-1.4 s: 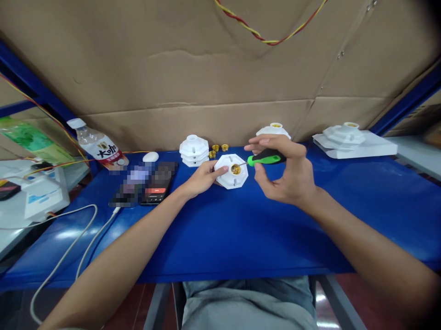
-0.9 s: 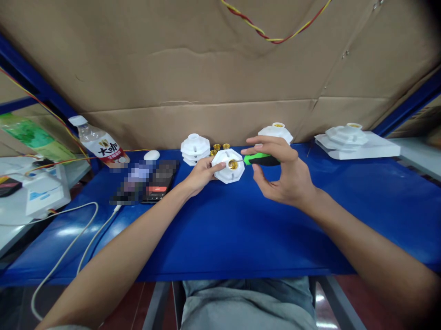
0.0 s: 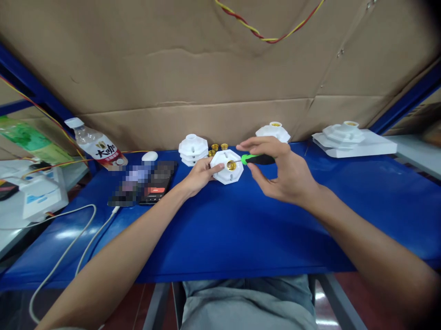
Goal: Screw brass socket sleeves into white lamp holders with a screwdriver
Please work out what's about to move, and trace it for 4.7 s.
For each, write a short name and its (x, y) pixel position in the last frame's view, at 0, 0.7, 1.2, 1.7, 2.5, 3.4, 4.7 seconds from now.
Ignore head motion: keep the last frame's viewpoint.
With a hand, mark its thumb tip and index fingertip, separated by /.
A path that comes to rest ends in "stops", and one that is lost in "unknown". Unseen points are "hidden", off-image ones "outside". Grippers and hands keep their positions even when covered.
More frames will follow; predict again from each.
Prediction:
green and black screwdriver: (254, 159) (257, 156) (261, 154) (255, 163) (286, 136) (270, 146) (266, 146)
white octagonal lamp holder: (227, 167) (227, 168) (228, 168) (222, 167) (224, 166) (235, 182) (234, 184)
left hand: (228, 165)/(228, 164) (228, 165)/(229, 164) (228, 165)/(229, 161) (222, 163)/(223, 160) (224, 164)/(225, 160) (230, 182)/(228, 171) (225, 166)/(225, 163)
right hand: (251, 167)/(248, 154) (255, 162)/(249, 149) (253, 160)/(254, 144) (257, 166)/(252, 166) (281, 127)/(281, 131) (261, 140)/(271, 141) (263, 135)/(270, 139)

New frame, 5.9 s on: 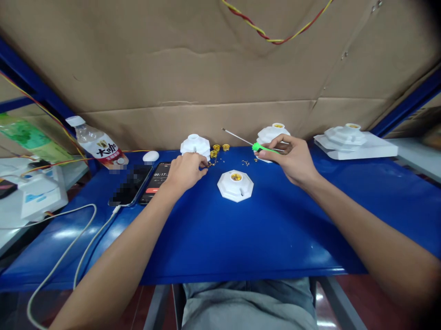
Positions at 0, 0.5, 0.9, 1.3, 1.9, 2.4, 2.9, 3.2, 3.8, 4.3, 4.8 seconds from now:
green and black screwdriver: (259, 148) (253, 167) (248, 177) (248, 176) (250, 173) (262, 157) (255, 164) stops
white octagonal lamp holder: (235, 185) (235, 185) (234, 186) (234, 184) (233, 181) (242, 159) (235, 164) (234, 163) (234, 165) (235, 163) (233, 161)
small metal screw: (224, 129) (224, 143) (213, 162) (213, 160) (220, 152) (249, 120) (240, 128) (239, 129) (239, 130) (242, 127) (238, 129)
left hand: (205, 169)/(207, 167) (208, 168)/(210, 169) (206, 167)/(207, 166) (205, 167)/(207, 167) (206, 167)/(207, 166) (228, 162)/(224, 160) (237, 168)/(230, 162) (236, 167)/(231, 160) (236, 169)/(234, 163) (239, 169)/(232, 162) (233, 167)/(229, 161)
right hand: (258, 152)/(272, 150) (247, 175)/(240, 169) (240, 186)/(235, 183) (239, 182)/(237, 182) (239, 179)/(240, 180) (250, 157)/(251, 161) (243, 164)/(245, 169) (242, 164)/(244, 170) stops

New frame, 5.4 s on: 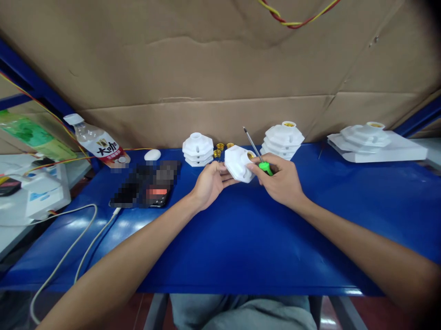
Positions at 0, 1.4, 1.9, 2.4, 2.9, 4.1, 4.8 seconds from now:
green and black screwdriver: (264, 166) (331, 150) (282, 172) (273, 177) (271, 179) (270, 180) (266, 186)
small metal screw: (245, 129) (253, 163) hidden hidden hidden hidden hidden
left hand: (230, 164)/(239, 165) (232, 168)/(234, 168) (234, 170)/(236, 167) (235, 169)/(236, 169) (236, 171)/(237, 169) stops
right hand: (248, 165)/(250, 165) (306, 145)/(343, 130) (262, 177)/(280, 163) (255, 183)/(258, 170) (261, 185)/(263, 175) (258, 178)/(271, 178) (253, 186)/(265, 186)

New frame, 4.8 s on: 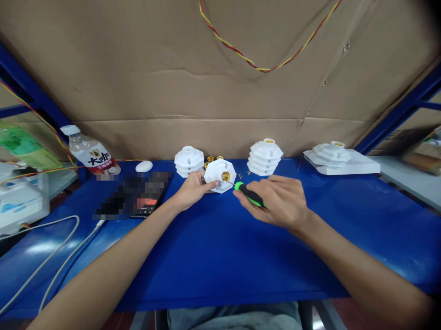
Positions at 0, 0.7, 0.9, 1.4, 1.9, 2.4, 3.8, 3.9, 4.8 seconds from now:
green and black screwdriver: (247, 192) (250, 188) (248, 190) (252, 191) (252, 188) (249, 187) (248, 183) (246, 183) (272, 154)
left hand: (222, 183)/(222, 179) (223, 183)/(222, 177) (224, 184)/(222, 177) (223, 185)/(221, 179) (222, 184)/(219, 178) (222, 182)/(217, 175) (222, 180)/(218, 166) (222, 180)/(218, 165) (216, 189)/(219, 179)
right hand: (237, 193)/(246, 192) (241, 191)/(249, 184) (244, 190)/(245, 188) (244, 196)/(253, 194) (249, 192)/(256, 193) (247, 193)/(249, 188) (246, 184)/(247, 178) (249, 189)/(239, 180) (269, 155)/(274, 149)

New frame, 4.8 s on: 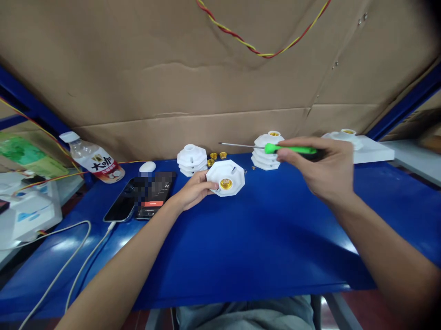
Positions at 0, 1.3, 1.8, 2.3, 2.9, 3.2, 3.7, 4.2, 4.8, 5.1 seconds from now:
green and black screwdriver: (278, 149) (297, 121) (290, 127) (261, 164) (247, 161) (226, 154) (249, 167) (248, 192) (246, 182) (247, 169)
white octagonal lamp holder: (226, 178) (275, 134) stops
white octagonal lamp holder: (192, 154) (192, 154) (192, 154) (192, 154) (191, 149) (221, 192) (229, 202) (230, 200) (232, 206) (233, 204)
brass socket sleeve: (223, 155) (223, 155) (223, 155) (223, 155) (223, 155) (222, 155) (228, 170) (229, 194) (230, 198) (230, 197)
left hand: (221, 187)/(224, 177) (230, 176)/(235, 183) (235, 187)/(230, 191) (203, 153)/(201, 151) (194, 144)/(189, 145) (226, 185)/(217, 181) (232, 204)/(229, 191) (233, 203)/(233, 190) (235, 208)/(233, 188) (232, 210)/(235, 201)
right hand: (276, 151)/(280, 145) (279, 123)/(285, 119) (273, 130)/(280, 127) (253, 167)/(250, 167) (240, 166)/(238, 163) (226, 162)/(226, 161) (232, 171)/(232, 171) (230, 200)/(223, 192) (233, 192)/(230, 180) (248, 175)/(235, 163)

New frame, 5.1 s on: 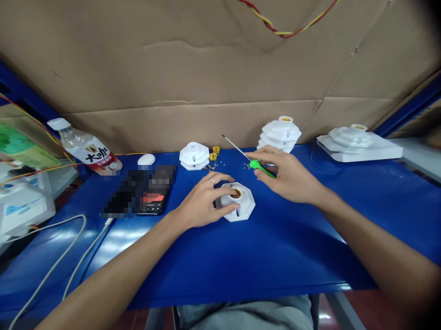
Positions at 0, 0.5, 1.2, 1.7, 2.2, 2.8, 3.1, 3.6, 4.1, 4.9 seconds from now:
green and black screwdriver: (255, 164) (269, 157) (274, 150) (286, 145) (285, 146) (278, 152) (276, 154) (277, 154) (276, 154) (254, 163)
white octagonal lamp holder: (238, 201) (236, 199) (231, 190) (236, 191) stops
brass socket sleeve: (236, 193) (235, 192) (230, 182) (236, 183) stops
small metal screw: hidden hidden hidden (239, 169) (232, 168) (229, 173) (227, 174) (227, 174) (228, 175) (216, 151)
left hand: (238, 206)/(240, 198) (235, 202)/(238, 192) (228, 190)/(228, 176) (235, 191)/(231, 170) (232, 176)/(229, 166) (228, 175)/(229, 172) (227, 175)/(227, 172) (228, 175)/(228, 173) (227, 177)/(228, 167) (215, 175)/(216, 166)
right hand: (255, 170)/(242, 157) (270, 163)/(260, 148) (265, 153)/(279, 140) (280, 140)/(297, 129) (287, 139)/(301, 133) (277, 145)/(293, 137) (274, 149)/(291, 141) (276, 147)/(292, 140) (275, 148)/(292, 139) (254, 165)/(260, 158)

